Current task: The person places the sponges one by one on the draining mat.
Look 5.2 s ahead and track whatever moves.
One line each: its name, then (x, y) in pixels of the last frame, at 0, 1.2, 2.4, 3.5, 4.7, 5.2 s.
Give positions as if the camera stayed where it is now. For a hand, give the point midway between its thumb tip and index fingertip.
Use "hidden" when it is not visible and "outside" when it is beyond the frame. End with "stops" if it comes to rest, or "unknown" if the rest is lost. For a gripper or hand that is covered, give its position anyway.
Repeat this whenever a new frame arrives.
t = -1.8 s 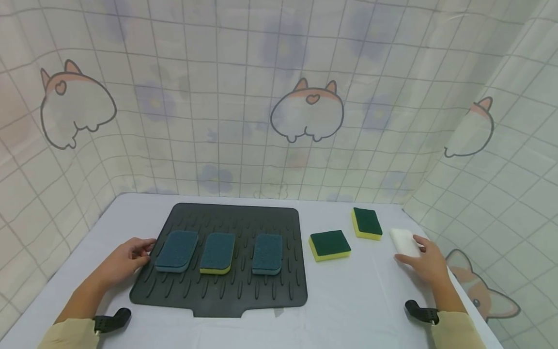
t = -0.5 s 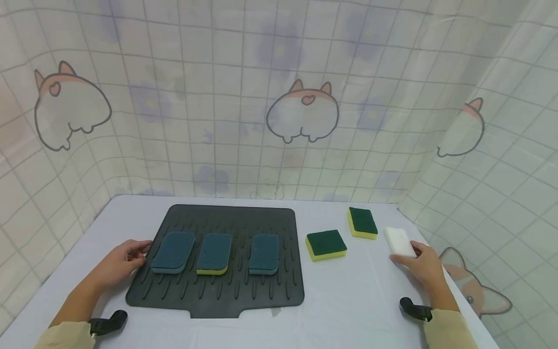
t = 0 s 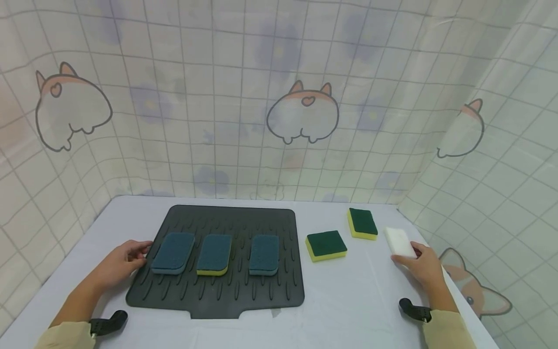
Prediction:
white sponge: (400, 242) (401, 242) (404, 242) (392, 235) (365, 228) (351, 225)
right hand: (397, 246) (398, 246) (401, 246) (389, 240) (363, 233) (350, 229)

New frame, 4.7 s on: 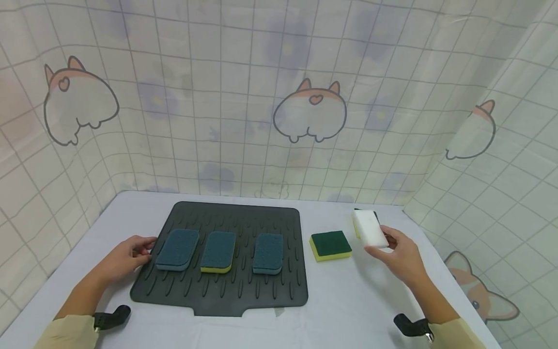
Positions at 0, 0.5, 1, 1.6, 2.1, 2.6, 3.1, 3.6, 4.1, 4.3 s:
white sponge: (371, 229) (356, 226) (340, 223) (326, 222) (318, 220) (309, 220) (300, 219) (292, 219) (282, 217) hidden
right hand: (369, 234) (356, 230) (341, 228) (327, 227) (319, 225) (311, 225) (303, 224) (294, 223) (284, 222) unknown

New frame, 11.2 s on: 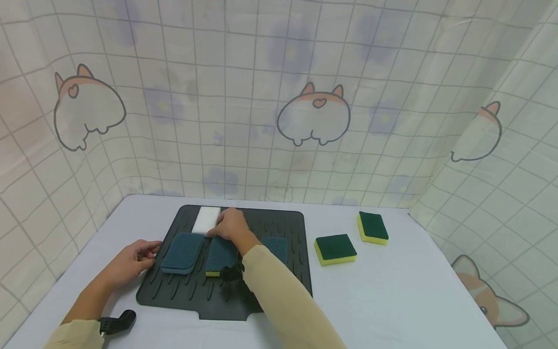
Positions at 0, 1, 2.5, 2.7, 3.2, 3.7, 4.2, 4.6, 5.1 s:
right hand: (214, 230) (227, 217) (270, 214) (279, 215) (303, 221) (320, 229) (333, 238) (338, 242) (340, 243)

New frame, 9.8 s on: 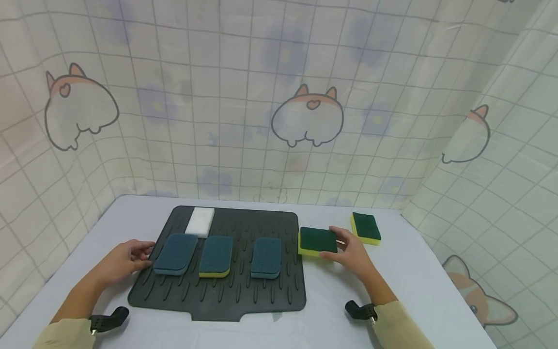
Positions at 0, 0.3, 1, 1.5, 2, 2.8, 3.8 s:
green and yellow sponge: (317, 242) (311, 239) (296, 235) (287, 230) (279, 227) (268, 224) (255, 219)
right hand: (322, 238) (316, 234) (302, 228) (293, 224) (286, 221) (275, 218) (262, 214)

